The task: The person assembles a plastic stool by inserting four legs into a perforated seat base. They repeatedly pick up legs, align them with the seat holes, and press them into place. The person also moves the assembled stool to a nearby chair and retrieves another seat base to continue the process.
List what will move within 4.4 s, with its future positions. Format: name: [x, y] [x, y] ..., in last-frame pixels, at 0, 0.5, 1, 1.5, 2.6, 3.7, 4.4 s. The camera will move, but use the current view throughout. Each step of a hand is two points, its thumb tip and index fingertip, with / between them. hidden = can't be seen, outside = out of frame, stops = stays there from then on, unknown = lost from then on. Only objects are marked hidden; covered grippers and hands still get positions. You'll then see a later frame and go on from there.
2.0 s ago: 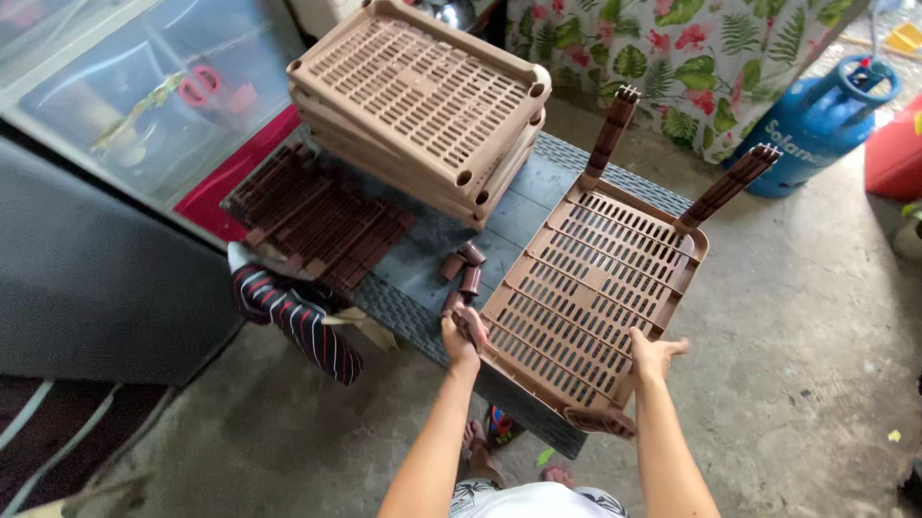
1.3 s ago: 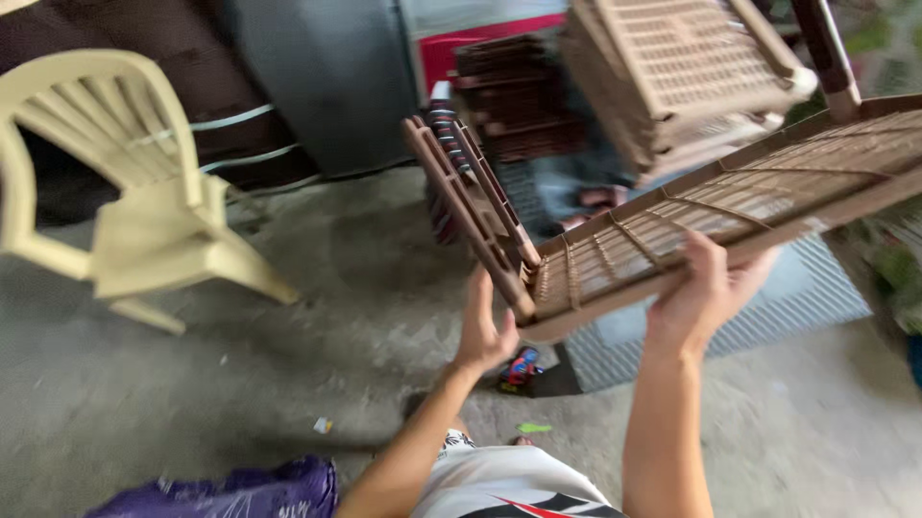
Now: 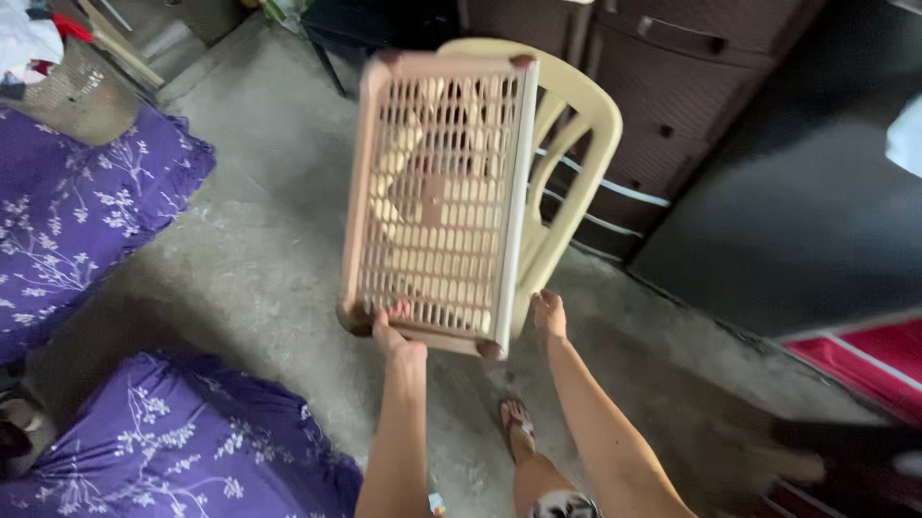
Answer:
beige perforated tray with four brown legs: [435, 201] [472, 242] [575, 301] [639, 366] [715, 303] [737, 302] [737, 302]
cream plastic armchair: [533, 201] [533, 222] [617, 296] [675, 353] [670, 392] stops
left hand: [376, 312]/[391, 307] [398, 323]/[413, 327] [478, 350]/[491, 362] [515, 370]/[521, 384] [583, 349]/[581, 350] [743, 488]/[738, 448] outside
right hand: [536, 292]/[542, 291] [563, 300]/[569, 300] [679, 397]/[695, 397] [728, 453]/[725, 450] [747, 373]/[787, 360] outside outside

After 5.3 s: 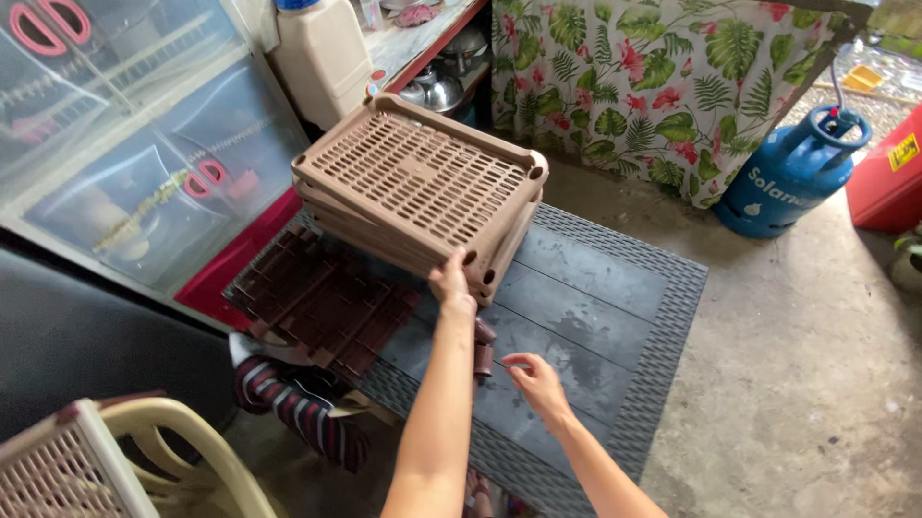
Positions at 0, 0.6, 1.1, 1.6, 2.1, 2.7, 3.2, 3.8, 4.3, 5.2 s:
beige perforated tray: [421, 173] [432, 166] [630, 282] [647, 263] [621, 278] [610, 298] [600, 334] [593, 328] [588, 321] [601, 318]
left hand: [460, 247]/[456, 252] [485, 284]/[479, 268] [547, 431]/[542, 411] [549, 365]/[531, 357] [551, 334]/[538, 331] [547, 379]/[530, 377] [540, 420]/[514, 421] [547, 429]/[544, 454] [555, 444]/[548, 449] [507, 394]/[477, 414]
right hand: [513, 368]/[505, 360] [585, 366]/[573, 362] [723, 371]/[696, 337] [726, 348]/[711, 323] [681, 324]/[653, 324] [673, 366]/[652, 363] [662, 392]/[701, 422] [619, 373]/[593, 341] [606, 363]/[579, 331] [574, 362]/[549, 334]

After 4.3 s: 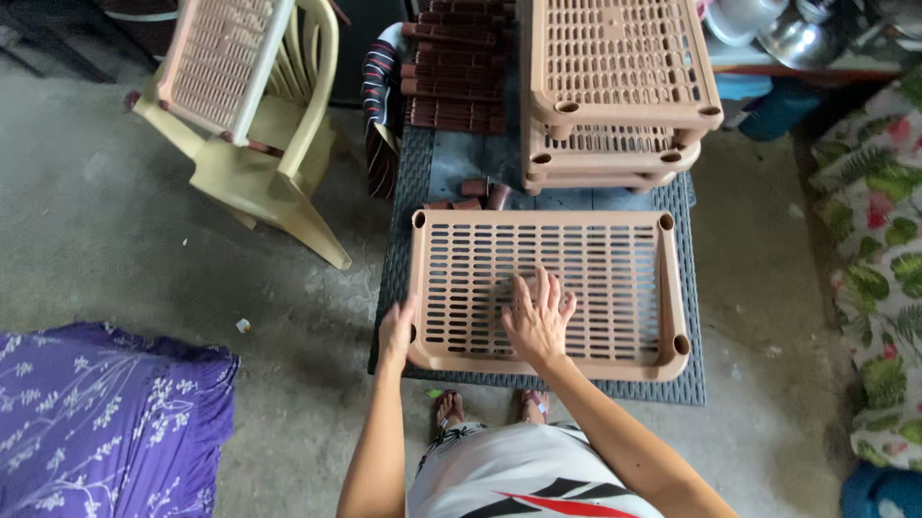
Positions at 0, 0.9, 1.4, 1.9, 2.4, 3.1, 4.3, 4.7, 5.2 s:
beige perforated tray: [547, 292] [553, 300] [547, 298] [533, 295] [521, 274] [528, 256] [551, 321] [522, 305] [529, 311]
left hand: [416, 297]/[420, 306] [441, 250]/[415, 235] [439, 251]/[421, 244] [418, 208]/[412, 212] [444, 220]/[438, 209] [505, 247]/[518, 244] [439, 257]/[431, 265] [401, 321]/[395, 321] [401, 218]/[399, 209]
right hand: [506, 313]/[520, 274] [489, 282]/[498, 245] [489, 285]/[500, 247] [461, 274]/[477, 243] [404, 257]/[430, 224] [503, 260]/[527, 169] [707, 359]/[723, 336] [617, 280]/[639, 260] [465, 234]/[472, 216]

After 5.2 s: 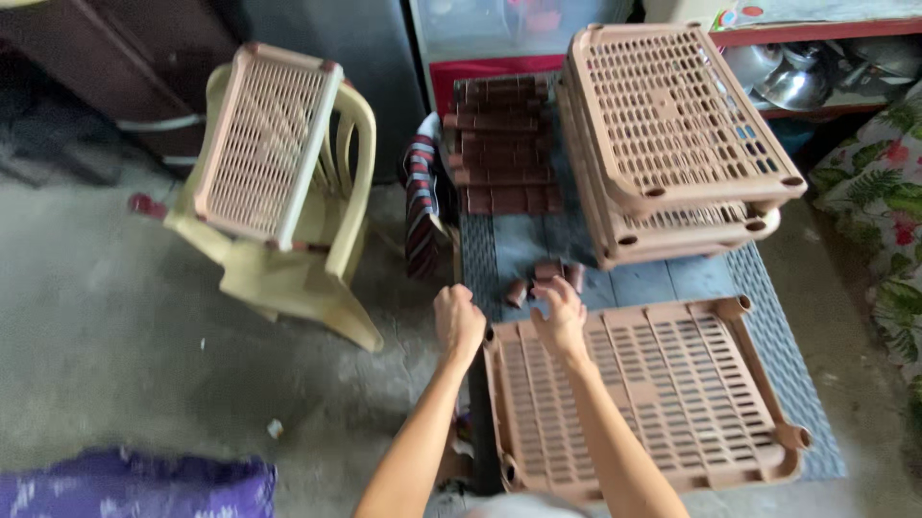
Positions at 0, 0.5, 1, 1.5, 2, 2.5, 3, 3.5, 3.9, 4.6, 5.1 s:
dark brown plastic leg: [511, 206] [504, 199] [523, 228] [512, 317] [520, 351] [538, 362] [512, 366] [507, 327] [498, 324] [489, 326] [491, 321]
left hand: [472, 305]/[468, 296] [495, 239]/[498, 205] [497, 258]/[502, 244] [502, 309]/[491, 285] [461, 331]/[467, 338] [492, 376]/[484, 369] [500, 379]/[488, 335] [511, 388]/[486, 315] [519, 330]/[511, 309] [494, 349]/[485, 352] [495, 348]/[490, 360]
right hand: [535, 311]/[540, 291] [495, 282]/[500, 265] [506, 280]/[519, 243] [529, 334]/[536, 313] [548, 354]/[554, 345] [526, 332]/[537, 313] [525, 368]/[524, 364] [507, 335]/[517, 317] [489, 313]/[497, 299] [471, 267]/[484, 293] [482, 263]/[485, 287]

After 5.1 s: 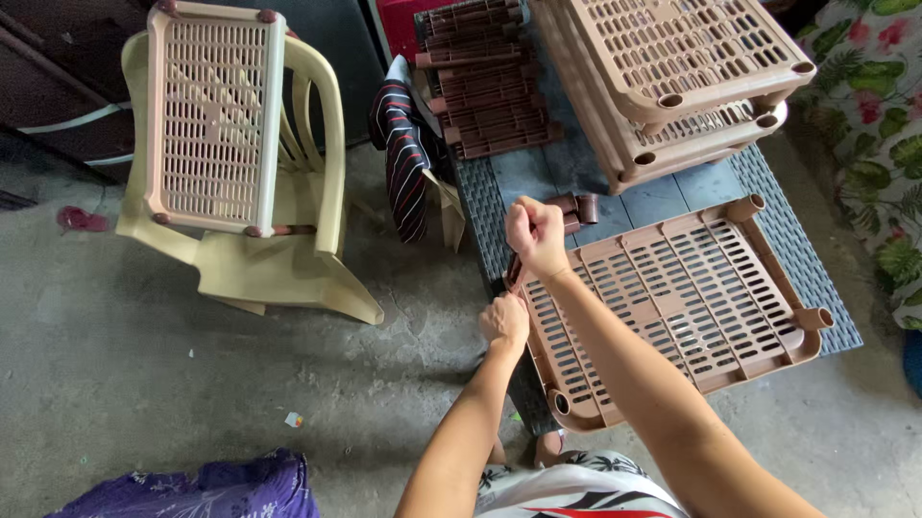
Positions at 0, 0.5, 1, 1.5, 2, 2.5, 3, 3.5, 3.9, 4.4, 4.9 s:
dark brown plastic leg: hidden hidden hidden [500, 146] [500, 146] [490, 160] [434, 206] [382, 289] [479, 354] [607, 408] [594, 387]
left hand: [516, 294]/[512, 307] [516, 297]/[511, 305] [502, 312]/[485, 288] [422, 279]/[430, 253] [428, 188]/[437, 167] [452, 176]/[462, 162] [410, 185]/[428, 185] [369, 256]/[387, 251] [426, 307]/[455, 310] [551, 403]/[537, 386] [511, 385]/[521, 387]
right hand: [507, 207]/[514, 233] [501, 209]/[516, 232] [482, 260]/[506, 218] [428, 244]/[418, 226] [458, 202]/[462, 189] [468, 178]/[470, 153] [412, 223]/[432, 210] [362, 357]/[392, 334] [504, 421]/[515, 388] [661, 424]/[654, 418] [593, 416]/[618, 385]

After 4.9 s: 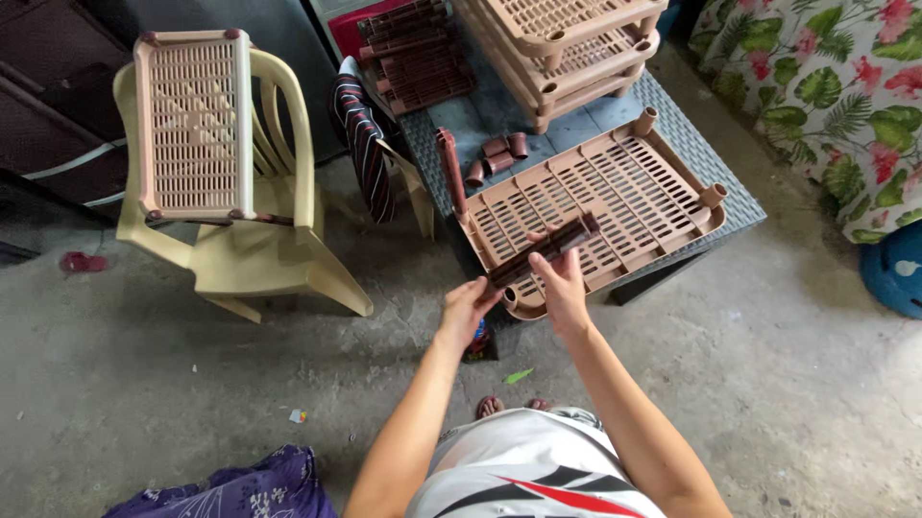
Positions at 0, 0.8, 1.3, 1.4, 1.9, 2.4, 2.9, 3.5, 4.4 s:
beige perforated tray: [588, 211] [596, 200] [588, 198] [589, 200] [590, 198] [594, 196] [590, 199] [594, 198] [598, 195]
dark brown plastic leg: [542, 252] [532, 244] [517, 251] [519, 251] [511, 257] [514, 256] stops
left hand: [480, 278]/[490, 281] [527, 301]/[502, 275] [522, 293]/[504, 274] [522, 295]/[505, 275] [524, 293]/[512, 279] [527, 288]/[517, 277] [524, 280]/[513, 276] [524, 275]/[516, 275] [527, 242]/[512, 238]
right hand: [536, 257]/[551, 231] [531, 207]/[532, 212] [505, 219]/[512, 223] [506, 213]/[517, 223] [495, 235]/[512, 241] [498, 240]/[505, 242] [494, 249]/[505, 248] [504, 241]/[512, 255] [501, 224]/[514, 244]

